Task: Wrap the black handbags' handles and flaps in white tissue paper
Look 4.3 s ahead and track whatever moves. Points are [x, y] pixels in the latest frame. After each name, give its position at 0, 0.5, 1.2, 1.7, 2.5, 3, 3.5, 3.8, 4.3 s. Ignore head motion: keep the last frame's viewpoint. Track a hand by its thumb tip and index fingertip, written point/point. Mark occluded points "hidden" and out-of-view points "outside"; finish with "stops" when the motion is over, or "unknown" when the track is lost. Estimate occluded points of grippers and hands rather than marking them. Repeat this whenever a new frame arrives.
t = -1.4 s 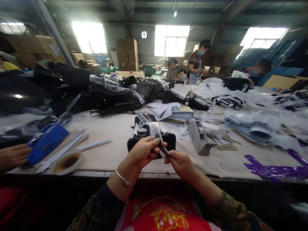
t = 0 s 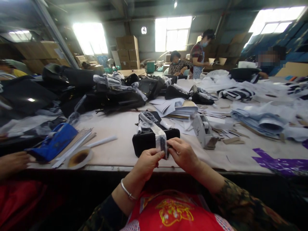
black handbag with plastic-wrapped straps: [155, 136] [154, 136] [154, 137] [154, 138] [154, 138] [154, 138] [151, 132] [148, 124] [151, 110]
left hand: [164, 151]/[165, 156] [165, 156]/[165, 161] [165, 161]/[167, 164] [157, 156]/[155, 160] [156, 158]/[157, 163] [161, 165]/[164, 165] [155, 134]/[154, 138] [155, 131]/[154, 138] [153, 111]/[150, 118]
right hand: [170, 148]/[166, 146] [163, 154]/[163, 158] [159, 155]/[161, 161] [160, 165]/[156, 167] [159, 165]/[157, 169] [159, 157]/[161, 160] [156, 138]/[158, 145] [151, 123]/[157, 130] [154, 120]/[158, 124]

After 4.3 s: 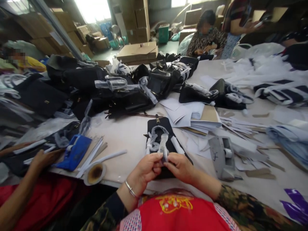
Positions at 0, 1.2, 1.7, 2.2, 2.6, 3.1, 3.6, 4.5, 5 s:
black handbag with plastic-wrapped straps: [163, 146] [165, 137] [165, 137] [165, 139] [166, 140] [167, 140] [166, 144] [167, 153] [165, 151]
folded white tissue paper: [177, 145] [177, 145] [177, 145] [177, 145] [177, 145] [177, 145] [175, 145] [183, 155] [181, 150]
left hand: [164, 155]/[160, 159] [168, 144]/[168, 146] [166, 134]/[169, 141] [166, 138]/[168, 140] [166, 135]/[167, 141] [165, 137]/[166, 143] [168, 142]/[169, 145] [178, 148]/[182, 156] [178, 148]/[180, 157]
right hand: [166, 164]/[170, 170] [168, 136]/[171, 143] [166, 139]/[168, 143] [169, 143]/[168, 144] [167, 135]/[164, 137] [172, 133]/[172, 132] [177, 153]/[179, 156] [182, 165]/[181, 169] [181, 160]/[182, 167]

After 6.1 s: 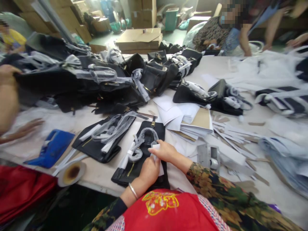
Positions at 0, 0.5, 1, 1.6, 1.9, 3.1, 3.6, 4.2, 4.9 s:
folded white tissue paper: [157, 157] [157, 153] [161, 154] [162, 154] [163, 154] [157, 159] [157, 158] stops
narrow cardboard strip: hidden hidden hidden [217, 128] [216, 126] [180, 138] [183, 137] [178, 131] [190, 142]

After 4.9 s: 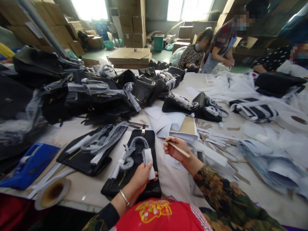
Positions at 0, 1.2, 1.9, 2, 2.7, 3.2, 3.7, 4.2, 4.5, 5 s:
black handbag with plastic-wrapped straps: [135, 166] [138, 161] [130, 165] [130, 166] [128, 170] [127, 169] [130, 167] [135, 177] [135, 175] [134, 169]
folded white tissue paper: [150, 163] [147, 164] [149, 162] [149, 162] [149, 163] [150, 163] [151, 163] [149, 188] [148, 188] [146, 182]
narrow cardboard strip: [178, 148] [155, 162] [142, 163] [141, 165] [139, 165] [140, 164] [141, 155] [141, 176] [141, 178] [139, 172]
left hand: [153, 161]/[152, 163] [150, 163]/[151, 166] [152, 164]/[151, 168] [151, 164]/[151, 168] [151, 164]/[151, 172] [150, 165]/[152, 172] [153, 161]/[150, 167] [152, 184]/[150, 190] [152, 182]/[149, 195] [149, 175]/[148, 187]
right hand: [169, 138]/[168, 141] [154, 163]/[156, 164] [151, 165]/[151, 167] [150, 165]/[151, 167] [144, 165]/[146, 166] [149, 160]/[152, 165] [159, 163]/[142, 157] [153, 195]/[142, 180] [151, 185]/[144, 184] [148, 178]/[145, 178]

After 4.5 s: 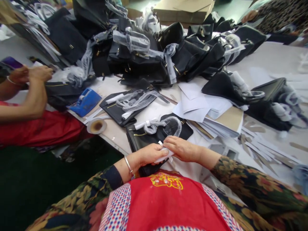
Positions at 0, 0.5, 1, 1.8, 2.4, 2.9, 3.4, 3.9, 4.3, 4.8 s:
black handbag with plastic-wrapped straps: [156, 139] [156, 134] stops
folded white tissue paper: [165, 154] [164, 149] [167, 144] [166, 141] [166, 140] [165, 140] [166, 143] [163, 145] [162, 146] [164, 141]
narrow cardboard strip: [161, 144] [160, 139] [159, 136] [159, 136] [159, 136] [160, 136] [164, 151] [163, 152] stops
left hand: [171, 151]/[164, 160] [170, 144]/[165, 153] [168, 142]/[162, 150] [166, 139]/[162, 148] [166, 138]/[162, 148] [165, 138]/[162, 147] [166, 141]/[162, 147] [164, 142]/[162, 147] [164, 142]/[161, 148] [163, 139]/[161, 146]
right hand: [169, 154]/[162, 150] [166, 146]/[163, 146] [174, 146]/[167, 136] [163, 146]/[164, 146] [164, 146]/[165, 148] [162, 147]/[163, 151] [167, 150]/[169, 152] [166, 143]/[160, 140] [165, 145]/[161, 142] [167, 157]/[162, 154]

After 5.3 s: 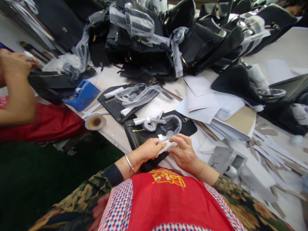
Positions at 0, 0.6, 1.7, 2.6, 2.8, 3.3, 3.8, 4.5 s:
black handbag with plastic-wrapped straps: [157, 136] [157, 136] [153, 131] [154, 130] [154, 130] [154, 132] stops
folded white tissue paper: [167, 146] [163, 144] [160, 141] [159, 142] [158, 142] [159, 142] [159, 144] [157, 148]
left hand: [168, 143]/[164, 149] [168, 150]/[167, 149] [165, 144]/[162, 147] [167, 144]/[163, 146] [165, 144]/[164, 146] stops
right hand: [172, 149]/[168, 151] [168, 146]/[168, 151] [164, 143]/[162, 144] [160, 139]/[164, 141] [159, 139]/[163, 141] [160, 141]/[162, 144] [160, 141]/[164, 145] [163, 152]/[163, 147]

